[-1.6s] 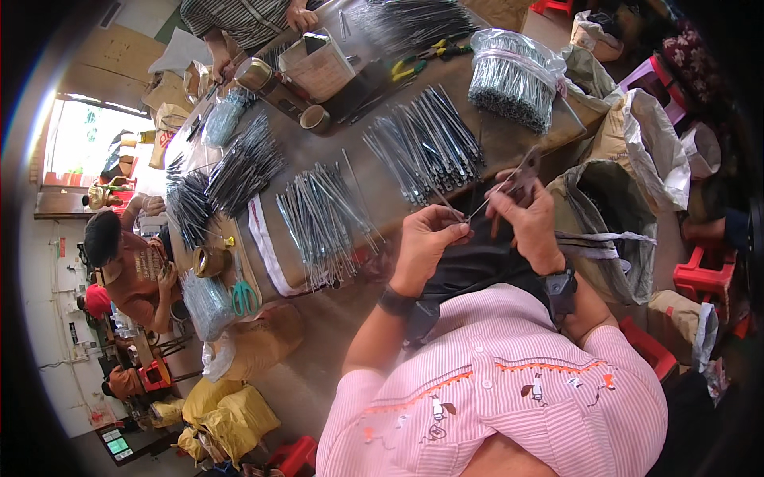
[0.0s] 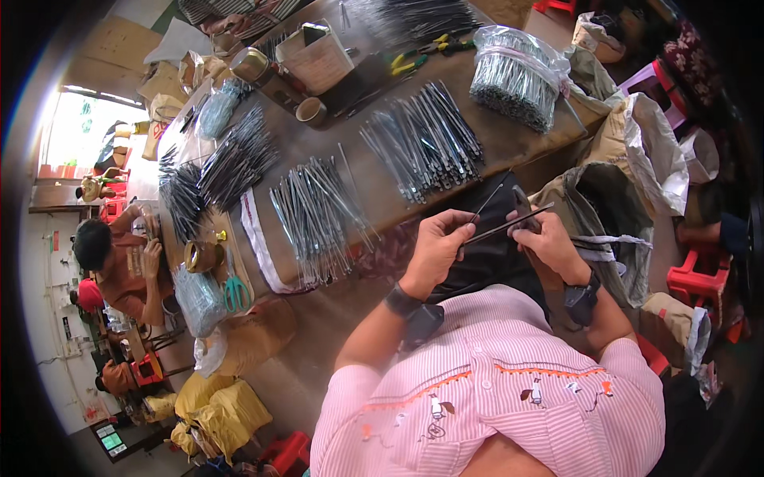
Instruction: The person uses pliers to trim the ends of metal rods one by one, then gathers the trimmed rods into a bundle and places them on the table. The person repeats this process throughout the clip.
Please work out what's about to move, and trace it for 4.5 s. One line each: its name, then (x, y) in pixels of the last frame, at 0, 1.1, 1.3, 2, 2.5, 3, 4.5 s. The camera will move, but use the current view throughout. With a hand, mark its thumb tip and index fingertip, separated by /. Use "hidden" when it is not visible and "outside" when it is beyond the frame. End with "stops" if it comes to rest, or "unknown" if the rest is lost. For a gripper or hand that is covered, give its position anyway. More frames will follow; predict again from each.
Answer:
brown-handled pliers: (523, 211) (510, 219) (507, 217) (495, 208) (486, 192) (518, 189) (569, 126)
flat metal rod: (507, 224) (526, 239) (524, 232) (481, 178) hidden hidden hidden
thin metal wire rod: (488, 200) (498, 194) (495, 194) (465, 189) hidden hidden hidden
left hand: (475, 225)/(477, 220) (475, 223)/(480, 208) (474, 220)/(477, 208) (448, 225)/(443, 210) (354, 222)/(353, 213) (397, 184)/(382, 178) (385, 217)/(384, 209)
right hand: (518, 232)/(511, 229) (522, 236)/(503, 202) (517, 233)/(504, 211) (500, 222)/(496, 212) (495, 216)/(478, 201) (521, 217)/(503, 200) (546, 126)/(551, 125)

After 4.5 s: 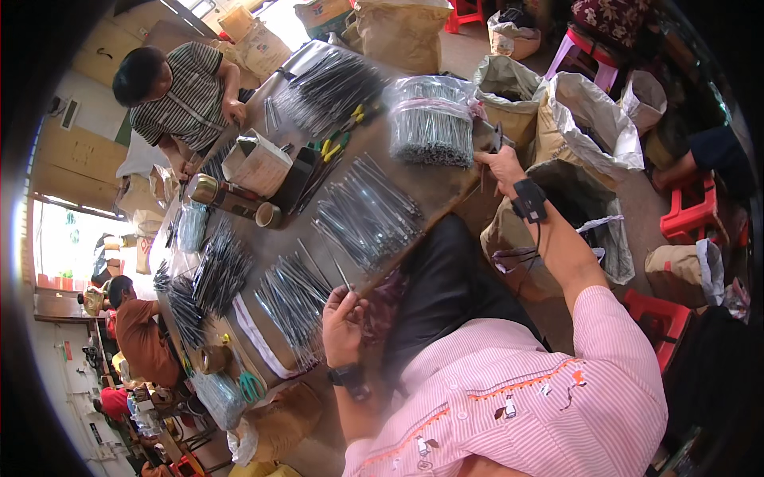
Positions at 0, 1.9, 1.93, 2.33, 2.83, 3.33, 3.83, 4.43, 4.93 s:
brown-handled pliers: (495, 145) (461, 226) (460, 228) (469, 205) (457, 225) (451, 230) (474, 242) (458, 262) (433, 262)
flat metal rod: (341, 274) (397, 261) (398, 261) (390, 267) (412, 258) (444, 318) (476, 285) (472, 278) (438, 266)
thin metal wire rod: hidden (442, 242) (443, 242) (434, 237) (437, 269) (432, 258) (437, 242) (431, 246) (399, 268)
left hand: (350, 294)/(348, 287) (424, 277)/(417, 270) (424, 277)/(417, 270) (418, 285)/(413, 275) (437, 293)/(437, 273) (424, 272)/(425, 271) (424, 276)/(426, 263) (420, 278)/(422, 264) (399, 285)/(399, 272)
right hand: (474, 155)/(478, 152) (437, 248)/(441, 244) (436, 250)/(439, 246) (439, 221)/(438, 213) (437, 242)/(436, 235) (437, 245)/(435, 247) (484, 278)/(459, 260) (474, 271)/(463, 264) (453, 274)/(445, 266)

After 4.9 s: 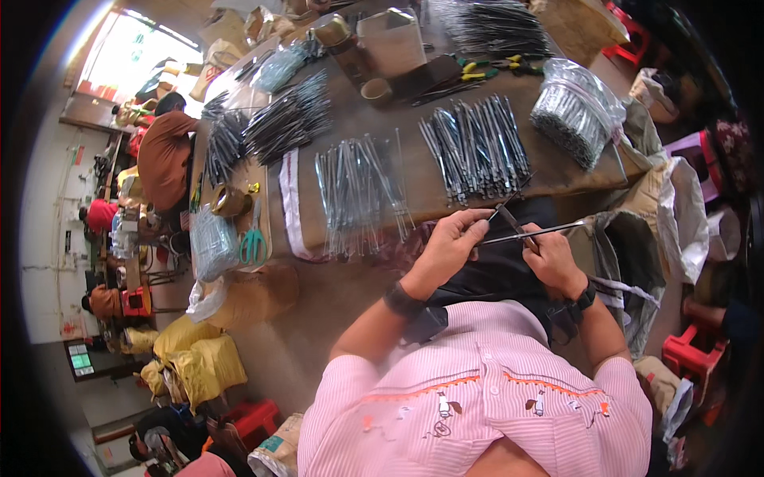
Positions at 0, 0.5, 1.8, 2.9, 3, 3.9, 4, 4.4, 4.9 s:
brown-handled pliers: (517, 228) (518, 218) (545, 222) (607, 147) (607, 147) (598, 185) (597, 191) (576, 203) (577, 204)
flat metal rod: hidden hidden hidden (439, 186) (442, 185) (448, 204) (448, 204) (494, 210) (475, 207)
thin metal wire rod: hidden hidden hidden hidden hidden (596, 161) (594, 168) (549, 208) (542, 204)
left hand: (486, 228)/(490, 216) (391, 208)/(399, 204) (448, 187)/(438, 183) (435, 208)/(434, 203) (437, 208)/(437, 202) (449, 232)/(446, 223) (450, 234)/(448, 225) (497, 238)/(495, 228) (492, 231)/(487, 222)
right hand: (528, 249)/(525, 239) (524, 242)/(515, 228) (544, 249)/(534, 237) (589, 150)/(595, 151) (590, 151)/(596, 152) (593, 165)/(590, 167) (587, 177)/(586, 178) (554, 202)/(556, 195) (545, 203)/(546, 201)

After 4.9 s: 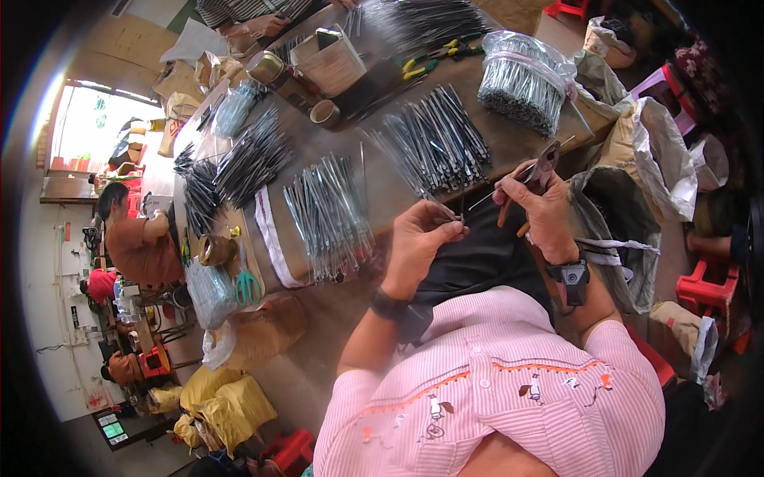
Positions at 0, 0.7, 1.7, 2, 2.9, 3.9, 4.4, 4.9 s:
brown-handled pliers: (538, 175) (512, 182) (511, 209) (501, 222) (493, 209) (489, 196) (527, 195) (576, 159)
flat metal rod: (437, 204) (458, 201) (491, 240) (509, 250) (478, 182) hidden hidden hidden
thin metal wire rod: (503, 185) (483, 215) (473, 197) (482, 191) (463, 191) hidden hidden hidden
left hand: (459, 223)/(452, 216) (473, 245)/(474, 228) (459, 223)/(460, 210) (458, 219)/(463, 205) (445, 222)/(440, 207) (413, 182)/(395, 182) (402, 194)/(386, 189) (397, 193)/(400, 189)
right hand: (505, 183)/(506, 180) (494, 189)/(490, 177) (512, 199)/(497, 205) (505, 252)/(486, 221) (500, 225)/(495, 212) (500, 226)/(488, 219) (528, 219)/(517, 211) (575, 163)/(564, 153)

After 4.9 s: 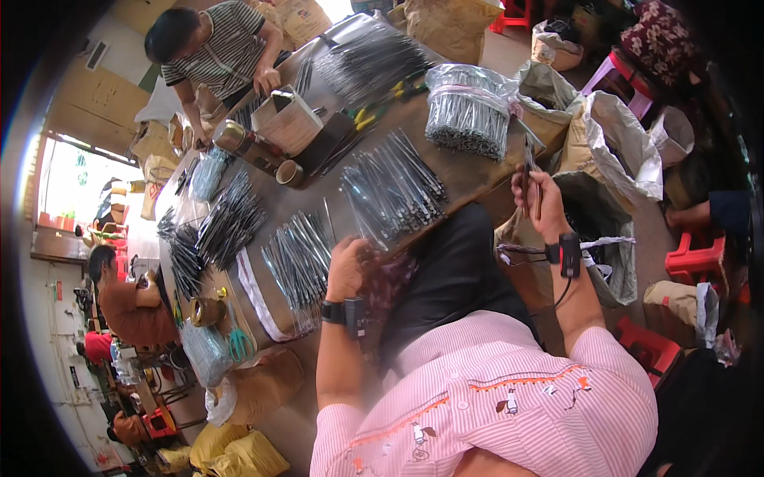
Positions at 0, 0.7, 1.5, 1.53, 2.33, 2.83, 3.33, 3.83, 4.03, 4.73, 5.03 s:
brown-handled pliers: (529, 175) (514, 117) (487, 196) (482, 196) (456, 231) (468, 217) (465, 222) (473, 239) (476, 237) (457, 251) (454, 244)
flat metal rod: (357, 224) (367, 230) (408, 241) (408, 237) (400, 241) (417, 240) (428, 224) (445, 254) (465, 266) (468, 258) (428, 228)
thin metal wire rod: hidden hidden (465, 210) (459, 213) (450, 224) (441, 252) (440, 251) (430, 238) (433, 231) (436, 228) (414, 241)
left hand: (364, 240)/(367, 236) (375, 256)/(377, 250) (418, 272)/(416, 260) (423, 271)/(420, 260) (421, 262)/(417, 253) (437, 282)/(436, 263) (429, 259)/(432, 258) (421, 264)/(423, 253) (419, 261)/(422, 248) (422, 262)/(423, 248) (416, 266)/(399, 247)
right hand: (528, 179)/(516, 172) (500, 128)/(505, 125) (472, 200)/(472, 192) (465, 206)/(465, 198) (433, 246)/(433, 240) (447, 228)/(443, 218) (443, 234)/(442, 228) (474, 226)/(463, 232) (476, 260)/(457, 251) (476, 263)/(469, 256) (465, 259)/(461, 250)

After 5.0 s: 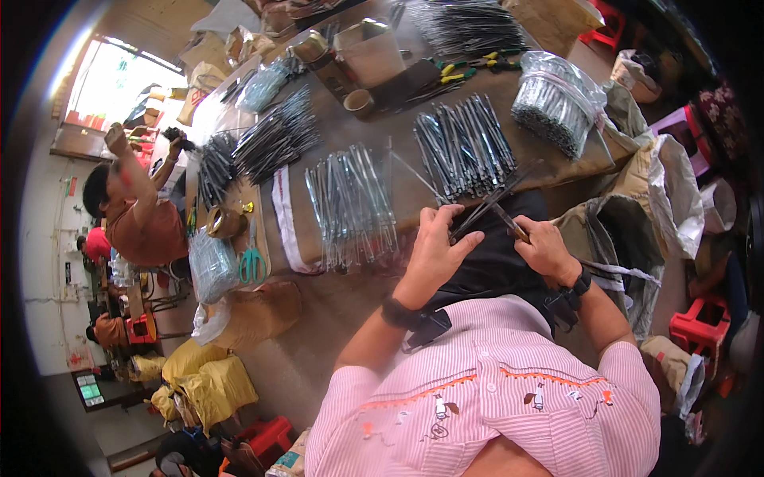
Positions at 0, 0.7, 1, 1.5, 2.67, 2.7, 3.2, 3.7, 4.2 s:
brown-handled pliers: (511, 223) (508, 205) (513, 210) (563, 207) (602, 159) (602, 162) (584, 165) (543, 192) (541, 184)
flat metal rod: (418, 176) (418, 176) (418, 176) (419, 170) (401, 187) (402, 188) (437, 195) (463, 205) (441, 205)
thin metal wire rod: hidden hidden hidden hidden (587, 149) (588, 150) (574, 154) (507, 210) (497, 203)
left hand: (474, 232)/(462, 208) (369, 218)/(361, 214) (434, 199)/(412, 190) (420, 196)/(424, 191) (400, 225)/(404, 216) (400, 226)/(404, 216) (436, 232)/(441, 219) (476, 235)/(472, 224) (465, 235)/(462, 222)
right hand: (518, 241)/(515, 231) (510, 234)/(497, 219) (515, 238)/(502, 227) (557, 229)/(550, 221) (590, 153)/(588, 148) (593, 156)/(589, 152) (576, 151)/(573, 152) (516, 200)/(519, 195) (511, 187)/(512, 175)

